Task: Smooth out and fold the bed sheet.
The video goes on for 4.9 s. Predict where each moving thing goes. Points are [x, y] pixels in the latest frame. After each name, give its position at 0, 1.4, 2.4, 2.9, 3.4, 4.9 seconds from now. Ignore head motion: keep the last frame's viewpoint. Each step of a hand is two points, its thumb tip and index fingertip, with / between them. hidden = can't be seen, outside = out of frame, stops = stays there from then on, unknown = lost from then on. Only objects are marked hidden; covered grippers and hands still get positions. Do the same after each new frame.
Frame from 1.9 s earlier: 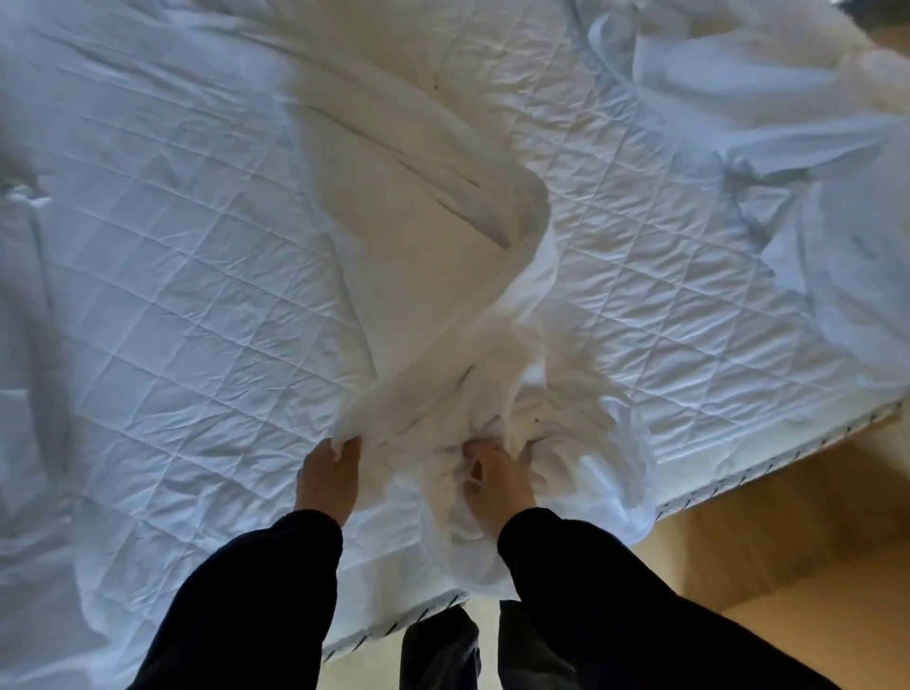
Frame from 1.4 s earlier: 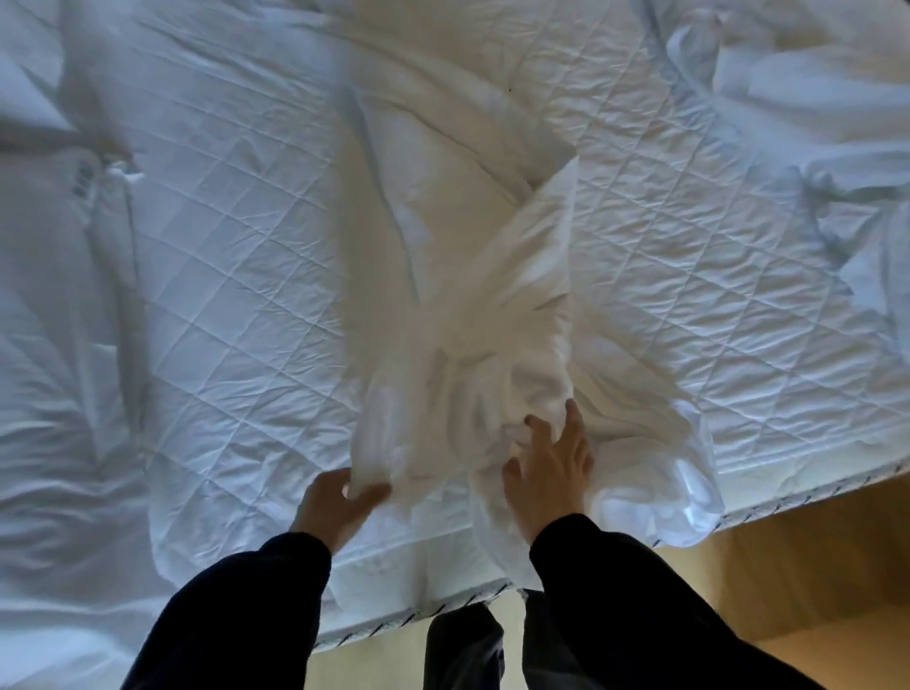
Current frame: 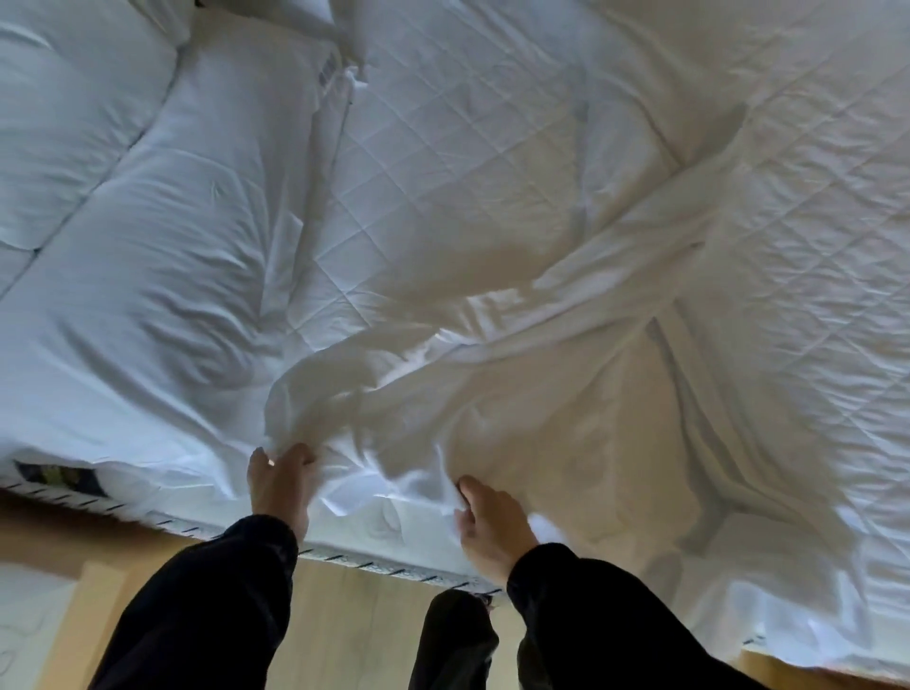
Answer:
white bed sheet: [611, 356] [743, 338] [820, 368] [833, 380] [825, 380] outside
left hand: [312, 451]/[301, 444] [872, 583]/[854, 549] [866, 531]/outside [899, 469]/[862, 459] outside/[885, 514] outside
right hand: [463, 504]/[458, 497] [873, 577]/[856, 590] outside outside outside outside

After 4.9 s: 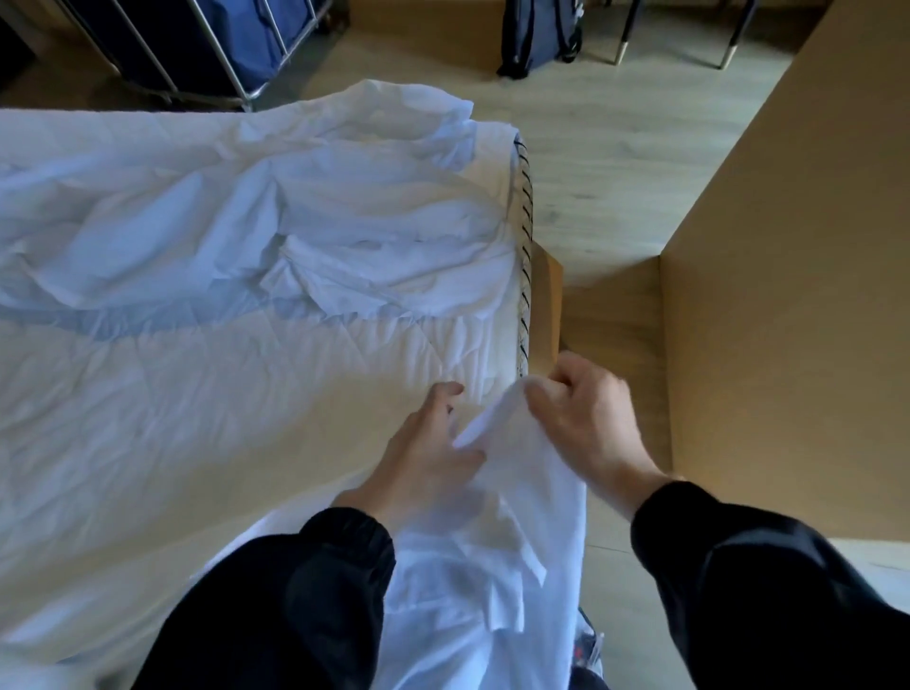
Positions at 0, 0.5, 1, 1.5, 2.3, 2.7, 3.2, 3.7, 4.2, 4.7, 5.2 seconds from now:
white bed sheet: [441, 569] [477, 534] [444, 561] [407, 602] [448, 584] [322, 651] [170, 667] outside [96, 661] [80, 610] [64, 574]
left hand: [481, 448]/[470, 392] [466, 406]/[494, 380] [454, 449]/[456, 408] [440, 503]/[441, 503] [471, 446]/[454, 467] [367, 543]/[357, 518] [153, 673]/[144, 674] [114, 659]/[61, 598] [74, 668]/[11, 609] [74, 610]/[20, 552] [15, 556]/outside
right hand: [532, 390]/[553, 400] [512, 439]/[529, 451] [477, 453]/[494, 430] [550, 452]/[553, 451] [600, 452]/[605, 449] [442, 526]/[445, 448] [261, 584]/[266, 560] [173, 530]/[200, 522] [155, 500]/[190, 490] [195, 459]/[186, 433] [165, 491]/[146, 469]

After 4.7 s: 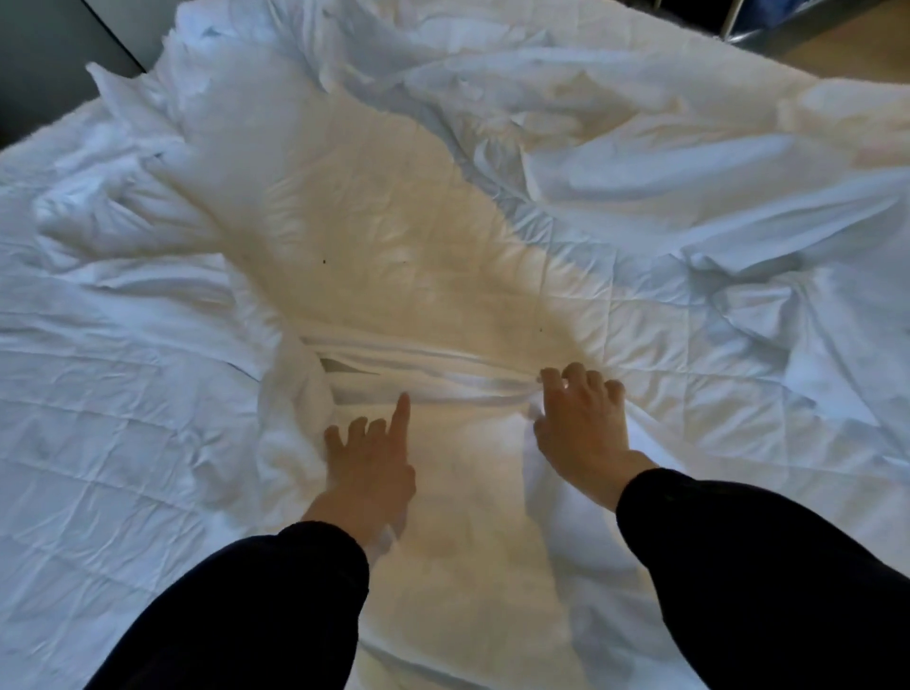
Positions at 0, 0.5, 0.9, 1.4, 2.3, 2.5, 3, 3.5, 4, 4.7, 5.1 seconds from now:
white bed sheet: [405, 462] [401, 416] [349, 382] [336, 324] [302, 305] [316, 292] [334, 286] [296, 304] [314, 350] stops
left hand: [400, 456]/[397, 381] [381, 369]/[380, 318] [339, 351]/[348, 307] [343, 250]/[364, 223] [310, 235]/[327, 191] [319, 216]/[323, 204] [348, 222]/[334, 193] [334, 282]/[353, 257] [294, 429]/[319, 409] [326, 314]/[329, 276] [329, 359]/[356, 326]
right hand: [544, 414]/[548, 382] [495, 411]/[496, 383] [424, 376]/[414, 341] [453, 315]/[457, 291] [396, 275]/[399, 244] [393, 243]/[406, 242] [424, 246]/[426, 246] [377, 279]/[401, 256] [355, 341]/[365, 338] [381, 342]/[387, 322] [325, 385]/[355, 346]

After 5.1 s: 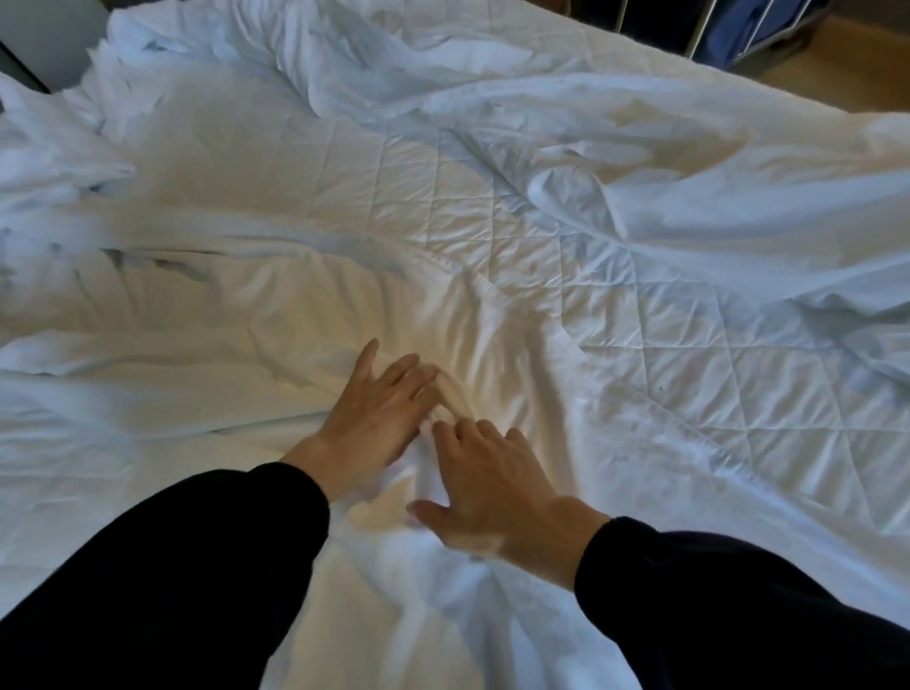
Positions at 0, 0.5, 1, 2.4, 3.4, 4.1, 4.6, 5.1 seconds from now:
white bed sheet: [370, 434] [394, 429] [395, 393] [337, 370] [380, 384] stops
left hand: [388, 446]/[420, 399] [443, 379]/[412, 338] [373, 256]/[372, 242] [350, 269]/[326, 232] [892, 222]/[816, 170] unknown
right hand: [414, 492]/[437, 430] [548, 361]/[560, 364] [537, 295]/[548, 293] [402, 287]/[412, 269] outside unknown

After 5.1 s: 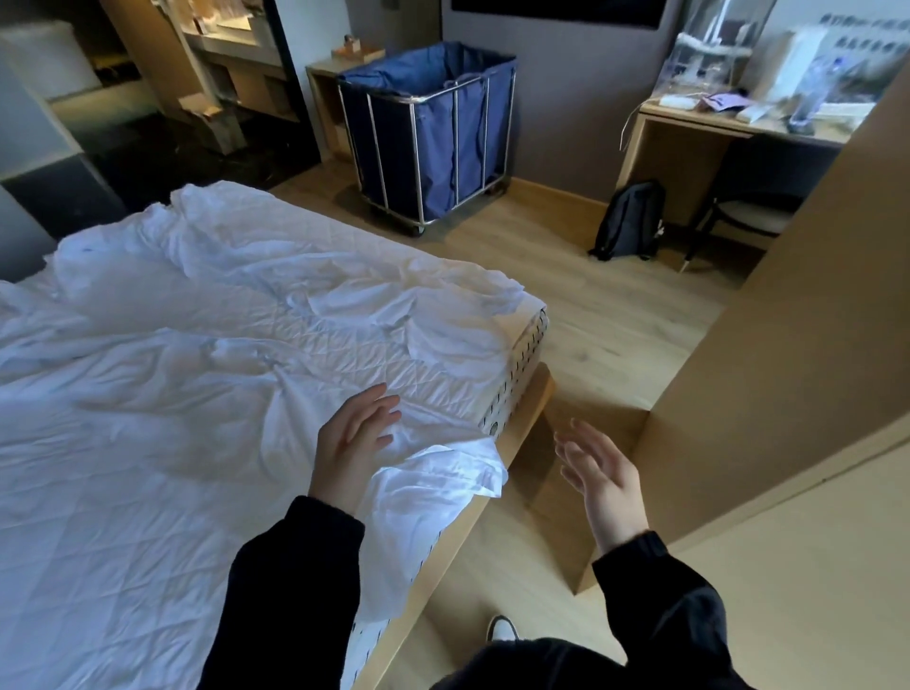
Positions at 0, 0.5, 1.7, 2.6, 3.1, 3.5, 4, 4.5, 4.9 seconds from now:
left hand: [393, 411]/[393, 388] [471, 310]/[473, 305] [586, 144]/[585, 142] [500, 91]/[498, 86] [400, 64]/[396, 60] [320, 43]/[313, 56] [249, 43]/[244, 46] [176, 40]/[172, 43] [110, 55]/[104, 51]
right hand: [567, 448]/[566, 420] [591, 351]/[589, 333] [669, 154]/[668, 152] [534, 88]/[530, 87] [421, 56]/[417, 51] [343, 49]/[339, 50] [278, 39]/[276, 33] [207, 43]/[202, 42] [131, 41]/[124, 36]

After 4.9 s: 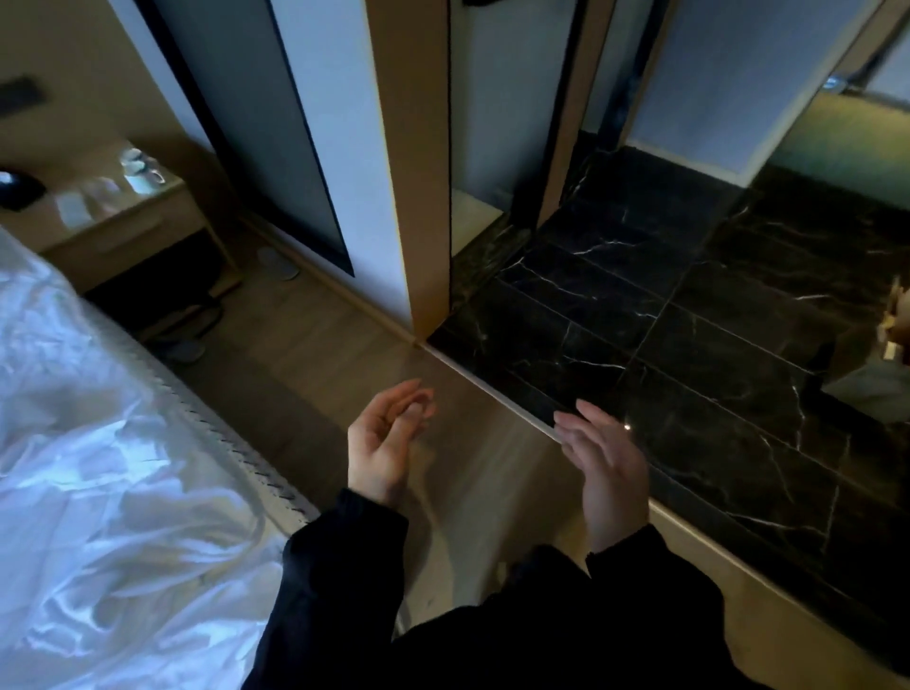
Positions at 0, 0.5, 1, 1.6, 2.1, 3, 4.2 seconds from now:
white bed sheet: [78, 455] [78, 455] [78, 455] [78, 455] [78, 455] [78, 455] outside
left hand: [417, 405]/[421, 386] [284, 214]/[278, 214] [119, 179]/[116, 193] outside outside outside outside
right hand: [566, 425]/[566, 400] [398, 193]/[392, 184] [204, 143]/[196, 141] outside outside outside outside

